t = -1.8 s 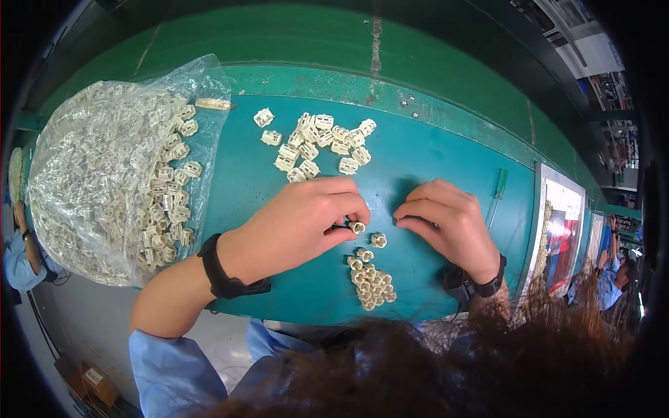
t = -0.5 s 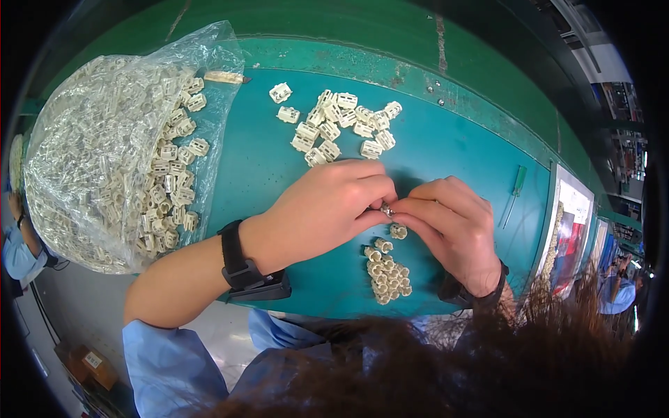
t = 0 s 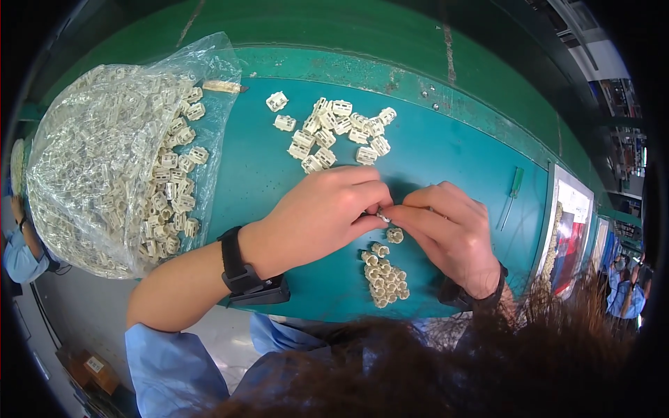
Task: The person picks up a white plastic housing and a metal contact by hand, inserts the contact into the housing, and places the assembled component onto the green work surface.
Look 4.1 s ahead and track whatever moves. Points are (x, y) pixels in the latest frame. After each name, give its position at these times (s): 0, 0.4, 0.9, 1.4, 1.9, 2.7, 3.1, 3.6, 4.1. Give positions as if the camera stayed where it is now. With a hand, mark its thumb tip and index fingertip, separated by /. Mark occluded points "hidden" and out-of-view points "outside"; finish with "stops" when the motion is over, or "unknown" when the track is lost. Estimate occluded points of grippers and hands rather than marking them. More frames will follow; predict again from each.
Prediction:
white plastic housing: (383, 216) (382, 218) (381, 218) (379, 219) (372, 233) (383, 237) stops
white plastic housing: (311, 164) (311, 164) (311, 164) (311, 164) (311, 164) (311, 164) (311, 164) (305, 155) (366, 202)
left hand: (379, 226)/(381, 211) (378, 225)/(379, 211) (375, 224)/(378, 211) (375, 225)/(373, 212) (360, 231)/(380, 220) (289, 228)/(260, 182) (160, 200)/(143, 134) (301, 169)/(312, 150) (354, 213)/(361, 198)
right hand: (403, 225)/(395, 212) (401, 224)/(391, 213) (403, 229)/(391, 216) (404, 226)/(393, 215) (435, 198)/(433, 186) (262, 343)/(286, 302) (257, 351)/(288, 309) (444, 197)/(448, 187) (426, 205)/(436, 192)

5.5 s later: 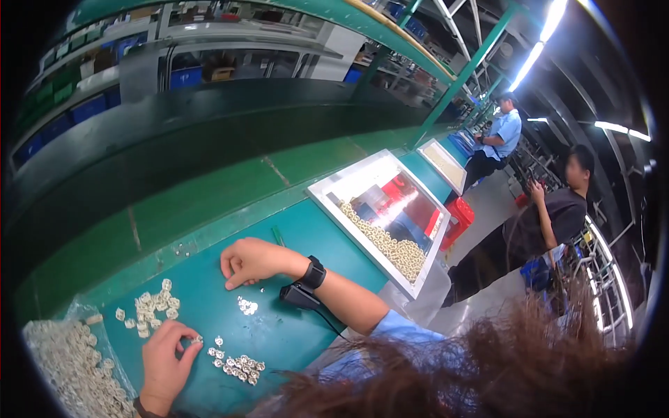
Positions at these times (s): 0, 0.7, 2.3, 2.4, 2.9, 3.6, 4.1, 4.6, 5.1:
white plastic housing: (197, 340) (201, 331) (205, 332) (209, 331) (209, 333) (210, 337) (215, 344) stops
white plastic housing: (161, 315) (161, 315) (161, 315) (161, 315) (161, 315) (161, 315) (161, 315) (161, 315) (184, 325)
small metal contact: hidden hidden (225, 311) (219, 320) (214, 330) hidden hidden hidden hidden
small metal contact: hidden hidden hidden hidden hidden hidden (260, 303) (245, 308) (230, 313)
left hand: (198, 349)/(191, 341) (206, 339)/(207, 325) (214, 342)/(206, 330) (215, 341)/(208, 329) (216, 339)/(208, 329) (216, 346)/(215, 333) (212, 353)/(221, 341) (160, 329)/(155, 308) (188, 334)/(182, 321)
right hand: (229, 290)/(235, 278) (231, 304)/(220, 301) (233, 313)/(225, 306) (227, 321)/(219, 314) (221, 332)/(212, 324) (253, 286)/(247, 277) (270, 301)/(260, 296) (249, 305)/(243, 304) (233, 311)/(227, 306)

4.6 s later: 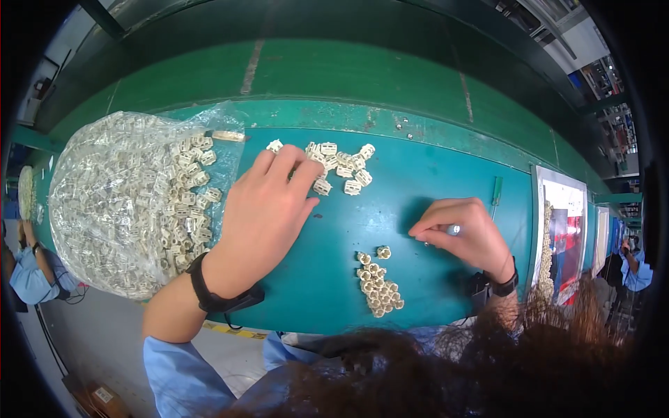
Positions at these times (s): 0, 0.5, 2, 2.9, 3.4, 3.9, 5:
white plastic housing: (322, 187) (342, 214) (356, 233) (359, 234) (360, 236) (363, 239) (363, 252)
small metal contact: (413, 237) (397, 232) (392, 240) (392, 237) (390, 237) (368, 239) hidden
left hand: (304, 199)/(319, 175) (334, 224)/(341, 208) (351, 243)/(358, 229) (353, 243)/(363, 231) (355, 245)/(362, 233) (357, 246)/(360, 234) (324, 212)/(339, 195)
right hand: (420, 239)/(417, 233) (401, 232)/(399, 223) (398, 242)/(396, 233) (398, 241)/(397, 232) (394, 241)/(395, 232) (370, 250)/(375, 238) (408, 233)/(409, 223)

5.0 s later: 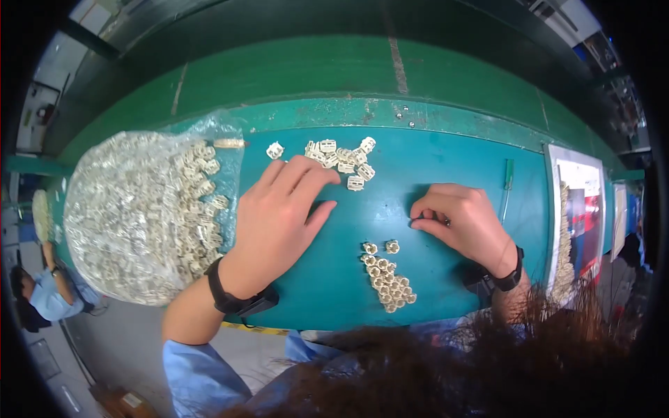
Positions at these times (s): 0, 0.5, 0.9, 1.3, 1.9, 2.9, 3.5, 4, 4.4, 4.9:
white plastic housing: (355, 183) (350, 206) (363, 224) (362, 227) (367, 228) (365, 230) (365, 230) (365, 230) (361, 228) (365, 219)
left hand: (328, 211)/(341, 192) (342, 217)/(353, 200) (355, 233)/(362, 218) (358, 236)/(360, 221) (359, 237)/(364, 222) (360, 239)/(366, 224) (360, 240)/(367, 223) (360, 240)/(366, 223) (359, 236)/(372, 222) (344, 219)/(373, 206)
right hand: (417, 225)/(417, 215) (401, 231)/(401, 221) (383, 236)/(384, 223) (369, 237)/(371, 226) (370, 239)/(373, 224) (378, 235)/(374, 227) (381, 235)/(378, 229) (383, 234)/(378, 228) (397, 222)/(393, 216) (397, 215)/(393, 207)

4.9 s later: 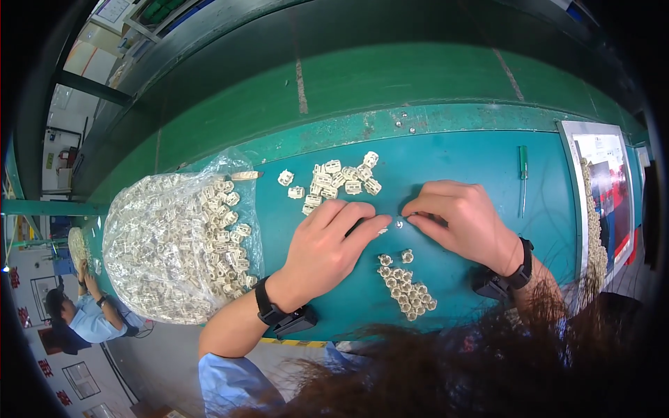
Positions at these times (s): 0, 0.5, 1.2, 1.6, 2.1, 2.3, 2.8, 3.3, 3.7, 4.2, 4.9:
white plastic housing: (383, 230) (382, 234) (380, 230) (384, 234) (399, 250) (401, 252) (391, 258) (393, 245) (386, 234) (388, 235) (392, 235)
left hand: (363, 232)/(389, 217) (374, 243)/(385, 227) (377, 241)/(383, 226) (381, 252)/(386, 231) (380, 253)/(386, 239) (382, 251)/(390, 238) (386, 264)/(395, 255) (381, 246)/(383, 230) (378, 243)/(387, 224) (371, 233)/(379, 220) (397, 246)/(391, 231)
right hand: (415, 221)/(409, 214) (403, 227)/(404, 215) (402, 222)/(405, 207) (406, 227)/(404, 213) (404, 239)/(402, 228) (411, 242)/(408, 232) (417, 232)/(415, 222) (411, 231)/(410, 221) (416, 212)/(414, 202) (416, 214)/(415, 205) (404, 241)/(401, 231)

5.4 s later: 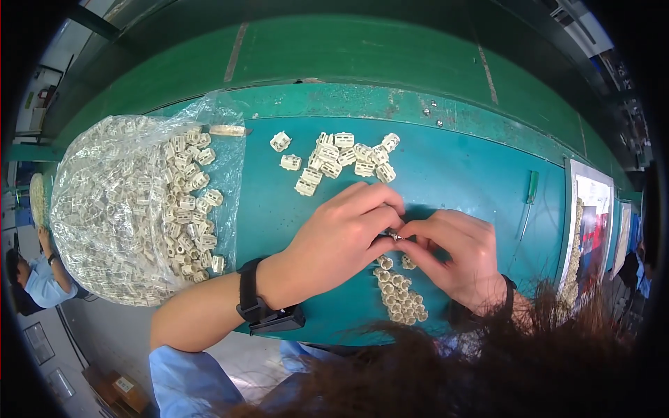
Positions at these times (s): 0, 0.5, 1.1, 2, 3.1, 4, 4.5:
white plastic housing: (393, 236) (394, 236) (395, 237) (391, 252) stops
white plastic housing: (305, 187) (305, 187) (305, 187) (305, 187) hidden (361, 230) (370, 229)
small metal contact: hidden hidden hidden (451, 251) hidden (419, 230) (403, 238)
left hand: (389, 245)/(393, 230) (387, 245)/(390, 230) (388, 254)/(400, 232) (370, 252)/(395, 246) (327, 191)/(331, 163) (356, 236)/(369, 222) (364, 236)/(377, 225)
right hand: (401, 246)/(406, 234) (401, 245)/(406, 233) (445, 228)/(441, 219) (457, 254)/(459, 244) (433, 232)/(433, 228) (430, 234)/(421, 227) (420, 233)/(415, 220)

